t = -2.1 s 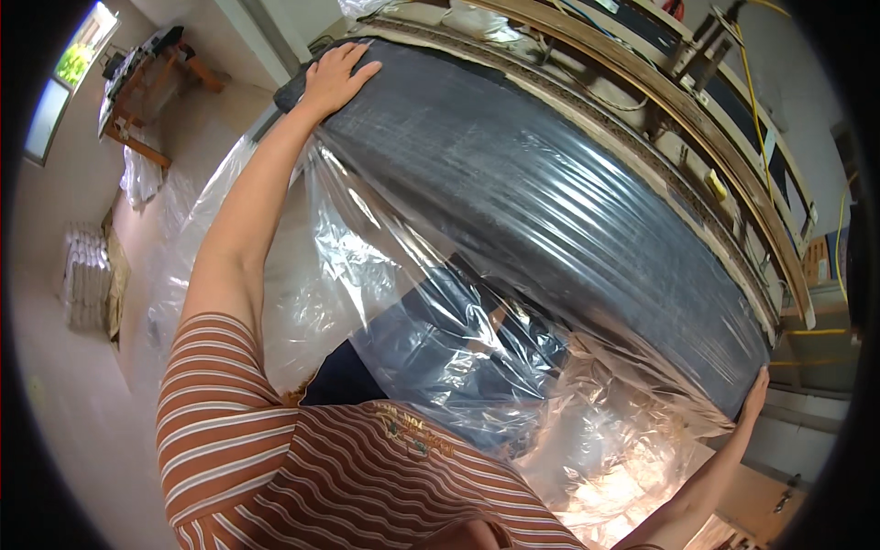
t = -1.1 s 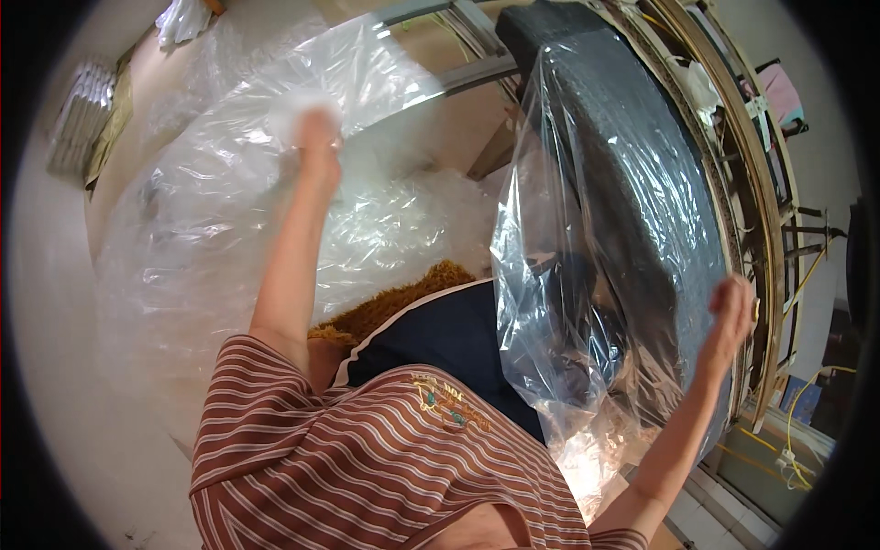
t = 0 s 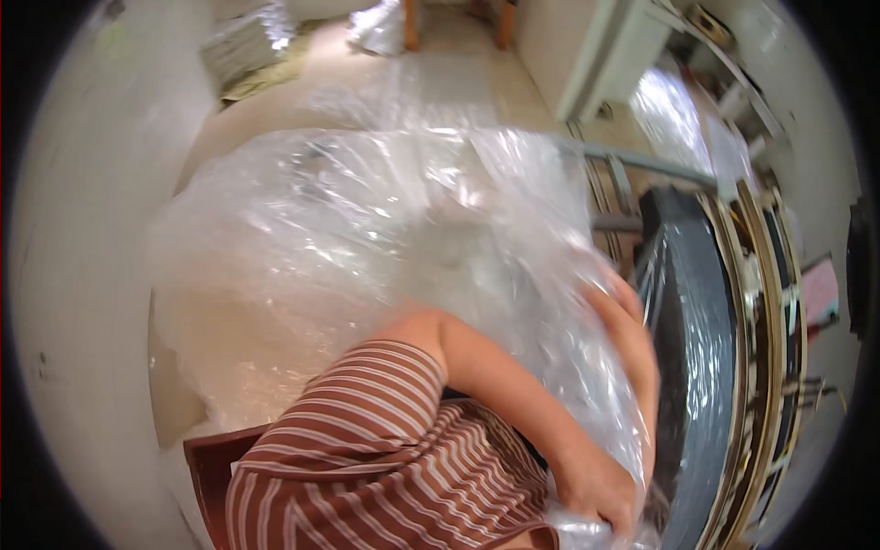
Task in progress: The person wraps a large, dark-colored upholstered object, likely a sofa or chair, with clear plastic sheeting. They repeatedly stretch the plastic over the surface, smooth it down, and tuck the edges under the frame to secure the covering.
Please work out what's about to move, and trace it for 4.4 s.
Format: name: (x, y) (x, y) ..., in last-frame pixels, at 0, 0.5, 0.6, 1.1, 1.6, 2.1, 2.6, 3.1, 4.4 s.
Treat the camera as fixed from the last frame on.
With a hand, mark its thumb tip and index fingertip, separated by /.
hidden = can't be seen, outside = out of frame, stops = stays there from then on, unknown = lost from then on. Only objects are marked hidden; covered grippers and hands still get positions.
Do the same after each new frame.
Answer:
clear plastic sheet: (687, 371) (687, 371) (687, 371) (687, 371) (687, 371) (687, 371) (687, 371) (687, 371) (721, 398)
clear plastic sheet: (399, 234) (605, 511) (572, 530) outside (646, 514) (683, 448) (662, 415) (632, 423) (667, 414)
left hand: (594, 524)/(608, 527) (690, 463)/(690, 457) (667, 496)/(665, 494) outside (701, 354)/(711, 356) (675, 229)/(673, 224) (684, 240)/(679, 226) (656, 259)/(646, 255) (697, 226)/(695, 216)

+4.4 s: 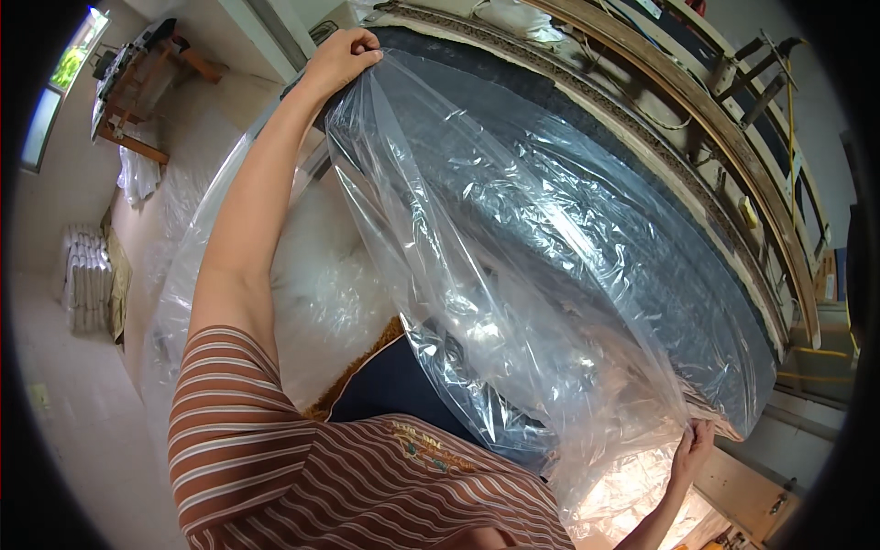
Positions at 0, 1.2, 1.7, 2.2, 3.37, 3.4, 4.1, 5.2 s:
clear plastic sheet: (577, 234) (636, 328) (619, 339) (557, 275) (544, 263) (540, 259) (530, 283) (509, 329)
clear plastic sheet: (529, 302) (614, 360) (623, 339) (581, 267) (565, 246) (560, 242) (540, 274) (544, 326)
left hand: (379, 55)/(371, 50) (282, 36)/(286, 35) (263, 23)/(276, 25) outside/(386, 3) outside/(352, 8) outside/(346, 11) outside outside
right hand: (689, 429)/(690, 427) (763, 352)/(764, 352) (804, 349)/(806, 343) (783, 330)/(784, 329) (770, 356)/(769, 358) (768, 360)/(767, 363) (763, 379)/(761, 382) (757, 383)/(754, 384)

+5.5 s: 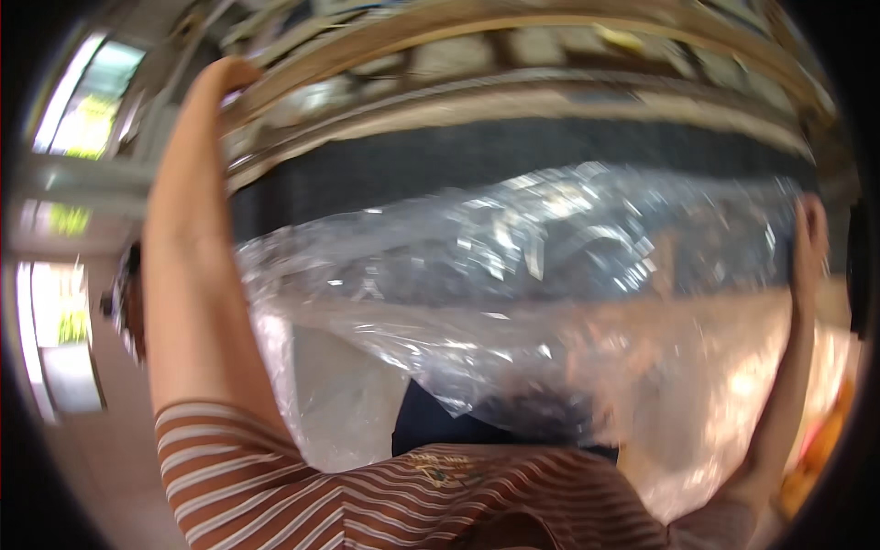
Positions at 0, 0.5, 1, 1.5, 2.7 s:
clear plastic sheet: (536, 302) (641, 309) (694, 359) (670, 377) (641, 314)
clear plastic sheet: (543, 296) (657, 316) (712, 365) (699, 377) (664, 309)
left hand: (256, 77)/(246, 89) (281, 26)/(276, 33) (810, 259)/(817, 237) (634, 215)/(628, 216) (238, 206)/(238, 211)
right hand: (800, 203)/(801, 197) (811, 221)/(809, 223) (824, 266)/(824, 266) (760, 327)/(757, 320) (847, 224)/(846, 196)

